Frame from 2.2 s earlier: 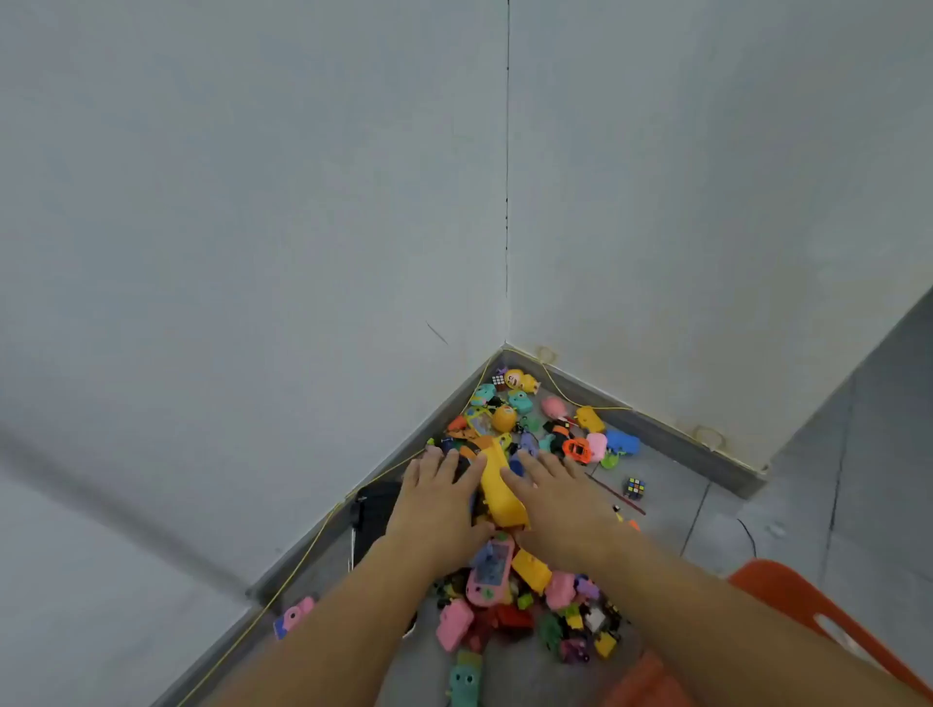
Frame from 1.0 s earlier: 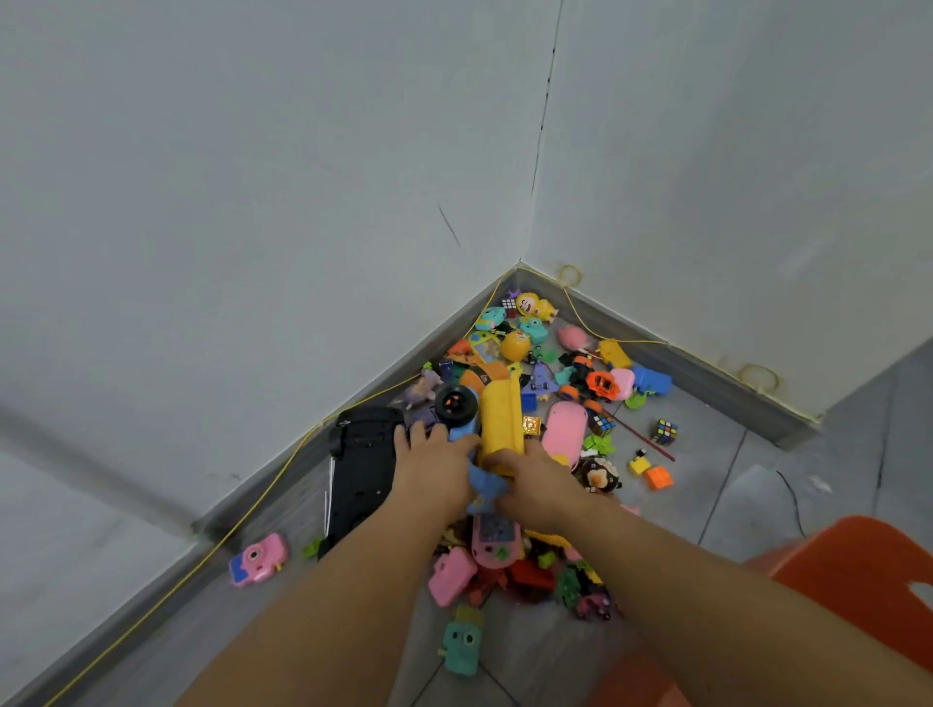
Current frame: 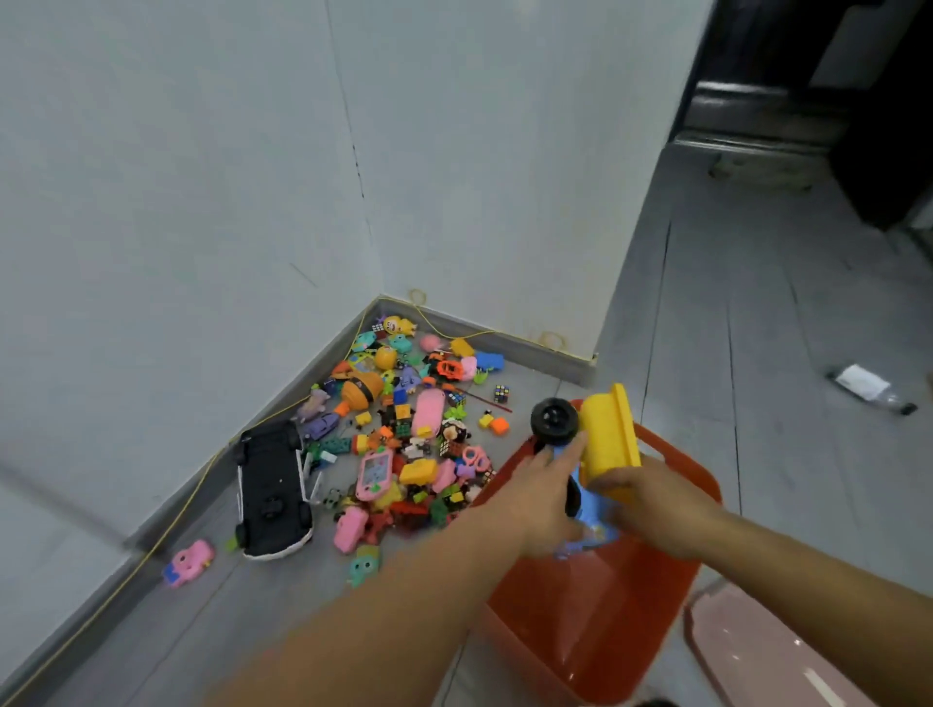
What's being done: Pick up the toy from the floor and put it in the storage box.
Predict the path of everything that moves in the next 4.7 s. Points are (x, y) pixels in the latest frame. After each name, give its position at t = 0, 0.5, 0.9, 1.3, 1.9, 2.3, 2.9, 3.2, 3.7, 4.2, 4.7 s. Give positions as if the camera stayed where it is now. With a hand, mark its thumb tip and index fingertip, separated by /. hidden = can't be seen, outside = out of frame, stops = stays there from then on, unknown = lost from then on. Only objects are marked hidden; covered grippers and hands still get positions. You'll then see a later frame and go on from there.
yellow and blue toy dump truck: (588, 464) (560, 591) stops
handful of toys with pink game console: (378, 474) (378, 474) (378, 474) (378, 474) (375, 461) (384, 465) (366, 423) (392, 379) (572, 430) (537, 495) (537, 495)
left hand: (589, 530)/(579, 431) (415, 510)/(384, 458) (408, 506)/(371, 450) (417, 498)/(361, 457) (405, 502)/(365, 453) (385, 514)/(369, 460) (371, 467)/(353, 412) (394, 436)/(374, 365) (578, 511)/(574, 422) (574, 536)/(571, 453) (495, 520)/(479, 445)
right hand: (608, 511)/(584, 487) (438, 486)/(440, 444) (406, 499)/(418, 432) (410, 464)/(476, 429) (371, 472)/(407, 458) (363, 476)/(386, 472) (335, 446)/(363, 434) (351, 417)/(384, 401) (567, 482)/(585, 462) (568, 491)/(591, 443) (488, 482)/(513, 428)

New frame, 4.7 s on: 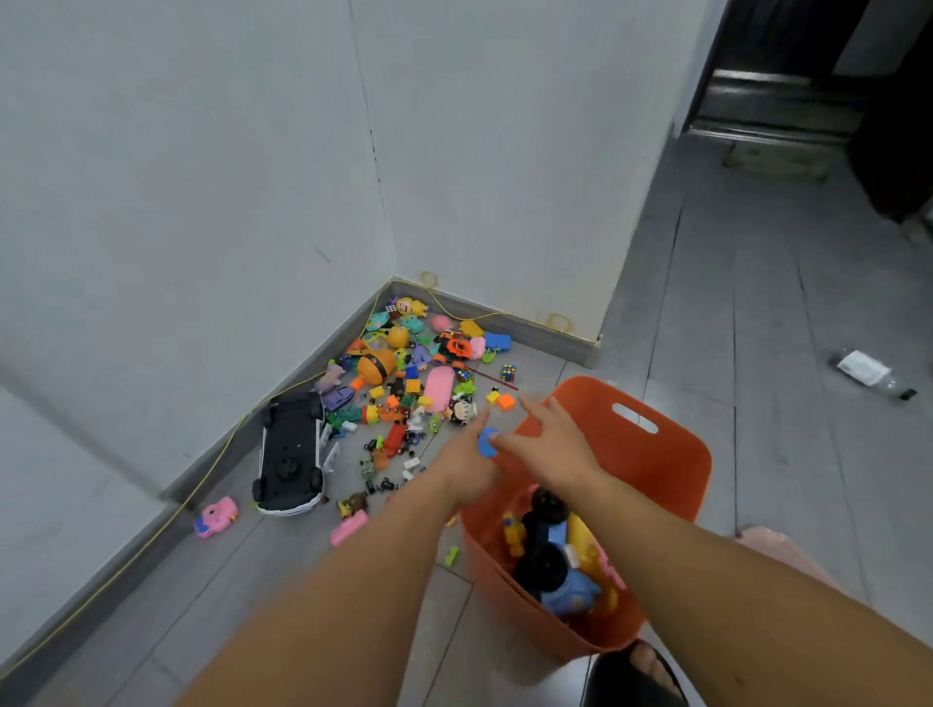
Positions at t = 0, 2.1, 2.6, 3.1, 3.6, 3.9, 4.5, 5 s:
handful of toys with teal and pink cameras: hidden (402, 507) (404, 506) (395, 485) (387, 447) (387, 415) (499, 421) (549, 447)
left hand: (497, 471)/(484, 407) (379, 486)/(400, 495) unknown
right hand: (491, 436)/(516, 391) (364, 481)/(384, 504) (377, 461)/(403, 490) (369, 447)/(399, 457) (360, 414)/(386, 431) (363, 388)/(391, 406) (451, 369)/(471, 411) (513, 409)/(532, 449)

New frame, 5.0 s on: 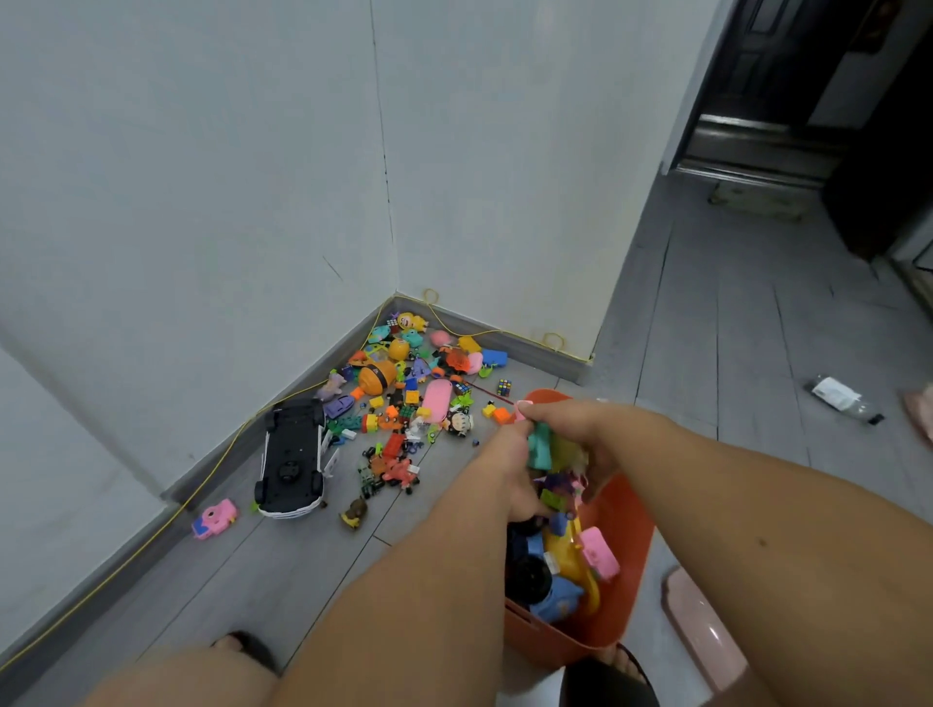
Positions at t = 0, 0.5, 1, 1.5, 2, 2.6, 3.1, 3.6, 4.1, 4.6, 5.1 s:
handful of toys with teal and pink cameras: (548, 455) (620, 513) stops
handful of red, pink and yellow blocks: (436, 567) (436, 567) (436, 567) (436, 567) (436, 567) (439, 560) (451, 546) (438, 522) (424, 466) (484, 388) (588, 407)
left hand: (540, 419)/(571, 450) (536, 422)/(550, 445) (484, 425)/(496, 445) (360, 458)/(363, 481) (340, 468)/(330, 492) (413, 562)/(396, 568) (424, 518)/(460, 523) (437, 498)/(460, 507) (428, 458)/(429, 455) (489, 388)/(492, 377) (582, 375)/(603, 384)
right hand: (520, 412)/(537, 450) (547, 394)/(563, 419) (470, 386)/(493, 404) (362, 444)/(392, 456) (400, 513)/(429, 536) (451, 468)/(484, 462) (435, 505)/(463, 516) (428, 511)/(439, 508) (414, 460)/(421, 455) (473, 395)/(477, 382) (597, 387)/(599, 382)

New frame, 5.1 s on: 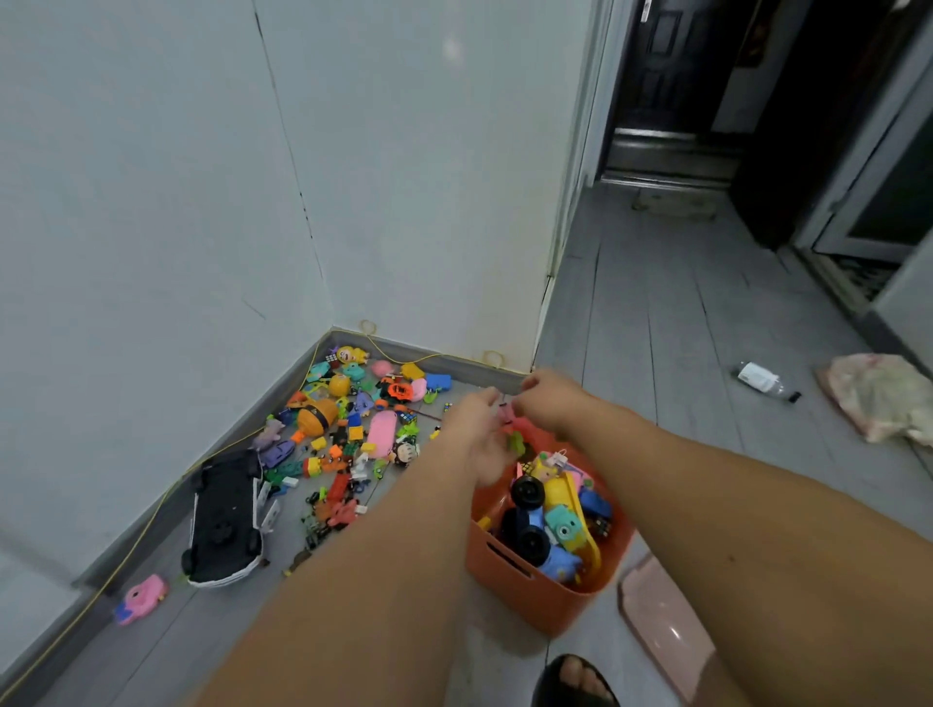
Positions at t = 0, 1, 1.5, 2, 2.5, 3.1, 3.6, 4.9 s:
handful of small red and brown toy figures: (340, 512) (340, 512) (340, 512) (340, 512) (345, 506) (345, 540) (339, 502) (550, 445)
left hand: (498, 397)/(518, 404) (277, 473)/(274, 492) (288, 509)/(278, 532) (297, 490)/(298, 520) (315, 489)/(340, 513) (329, 527)/(357, 534) (332, 488)/(350, 489) (481, 386)/(513, 401)
right hand: (515, 407)/(517, 401) (359, 462)/(381, 443) (356, 457)/(392, 436) (339, 476)/(372, 446) (336, 511)/(365, 475) (325, 542)/(343, 519) (330, 520)/(327, 485) (535, 380)/(556, 397)

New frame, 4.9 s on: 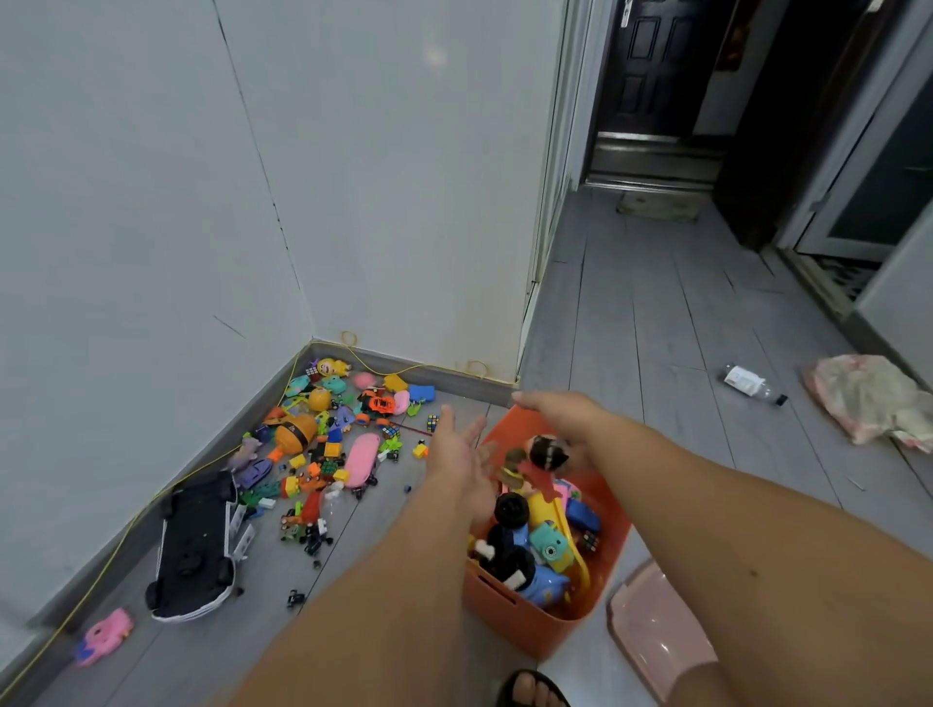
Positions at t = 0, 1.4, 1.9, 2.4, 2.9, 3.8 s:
small translucent green toy car: hidden (387, 629) (358, 553) stops
pink oblong toy car: (360, 459) (360, 459) (360, 459) (360, 459) (356, 455) (339, 460)
left hand: (455, 405)/(491, 419) (269, 515)/(282, 538) (268, 572)/(294, 576) (297, 556)/(321, 564) (285, 505)/(280, 510) (298, 518)/(314, 514)
right hand: (511, 398)/(536, 413) (383, 567)/(412, 615) (398, 481)/(407, 507) (415, 487)/(422, 502) (340, 461)/(357, 469) (310, 505)/(304, 518)

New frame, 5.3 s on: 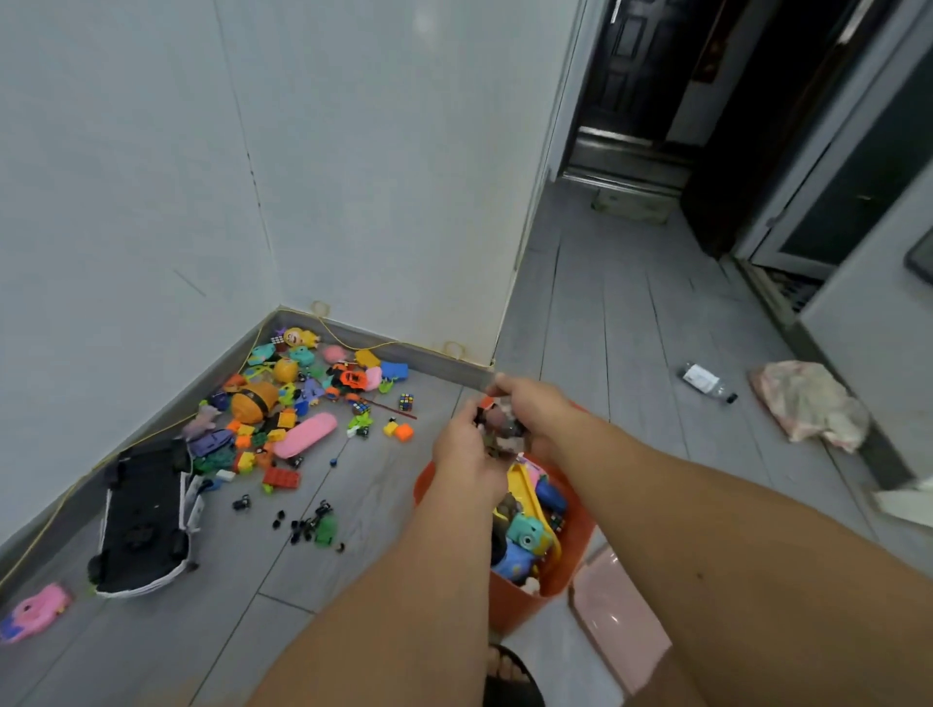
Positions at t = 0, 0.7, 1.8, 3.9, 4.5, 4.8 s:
handful of small dark and clear toy pieces: (499, 426) (516, 453) hidden hidden hidden hidden
handful of green, red and orange toy bricks: (248, 461) (248, 461) (248, 461) (282, 505) (271, 498) (319, 438)
left hand: (485, 402)/(504, 401) (455, 411)/(502, 416) (387, 414)/(425, 422) (272, 452)/(264, 450) (235, 445)/(269, 457) (271, 374)/(323, 393)
right hand: (494, 379)/(486, 397) (534, 368)/(510, 410) (474, 356)/(452, 402) (289, 454)/(280, 484) (265, 430)/(243, 474) (314, 367)/(289, 420)

